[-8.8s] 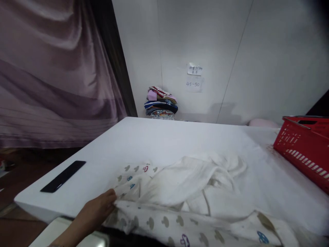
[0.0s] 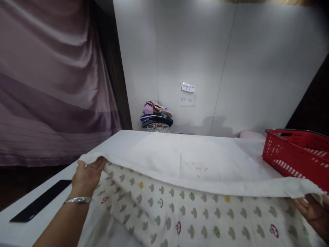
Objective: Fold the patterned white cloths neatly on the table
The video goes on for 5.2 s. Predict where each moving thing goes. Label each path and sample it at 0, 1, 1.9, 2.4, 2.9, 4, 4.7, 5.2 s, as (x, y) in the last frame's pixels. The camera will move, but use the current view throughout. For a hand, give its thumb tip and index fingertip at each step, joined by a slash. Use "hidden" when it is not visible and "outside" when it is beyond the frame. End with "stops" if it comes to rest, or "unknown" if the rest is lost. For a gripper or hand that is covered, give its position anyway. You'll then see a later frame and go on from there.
white mushroom-patterned cloth: (193, 192) (184, 165) (182, 189) (180, 185) (178, 180) (171, 187) (166, 182) (165, 185)
left hand: (82, 161)/(97, 154) (146, 189)/(155, 175) (117, 223)/(127, 208) (165, 204)/(167, 200) (194, 186)/(195, 186) (176, 198)/(176, 195) (174, 200)/(174, 197) (172, 198)/(174, 201)

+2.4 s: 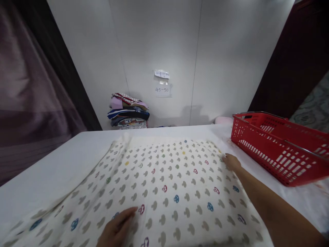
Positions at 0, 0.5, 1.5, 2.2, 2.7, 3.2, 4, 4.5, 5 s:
white mushroom-patterned cloth: (154, 187) (150, 184) (140, 196) (134, 191) (131, 196) (137, 194) (137, 198) (139, 196) (140, 197)
left hand: (133, 217)/(137, 211) (165, 189)/(167, 187) (145, 207)/(147, 203) (143, 211)/(145, 205) (139, 210)/(143, 211) (146, 216)/(149, 212) (145, 221)/(149, 216) (146, 219)/(145, 212) (140, 209)/(140, 207)
right hand: (223, 158)/(222, 155) (199, 162)/(195, 163) unknown

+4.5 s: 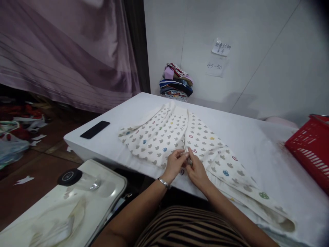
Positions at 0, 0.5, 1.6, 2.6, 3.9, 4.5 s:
left hand: (188, 154)/(185, 152) (184, 147)/(183, 147) (173, 141)/(171, 140) (182, 122)/(182, 117) (206, 153)/(203, 136) (195, 142)/(198, 134)
right hand: (188, 164)/(187, 148) (193, 169)/(191, 150) (230, 198)/(221, 191) (265, 234)/(257, 211) (206, 153)/(203, 145) (269, 159)/(260, 153)

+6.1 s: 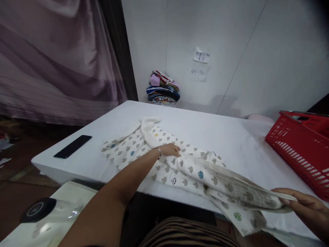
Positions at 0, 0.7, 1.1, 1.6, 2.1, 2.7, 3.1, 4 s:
white mushroom-patterned cloth: (175, 161) (187, 161) (192, 163) (182, 161) (176, 156) (176, 153) (175, 155) (179, 158)
left hand: (181, 157)/(177, 157) (185, 142)/(183, 147) (193, 140)/(188, 146) (191, 151)/(188, 157) (190, 166)/(192, 165) (190, 164)/(191, 158) (189, 165)/(191, 167) (193, 165)/(195, 166)

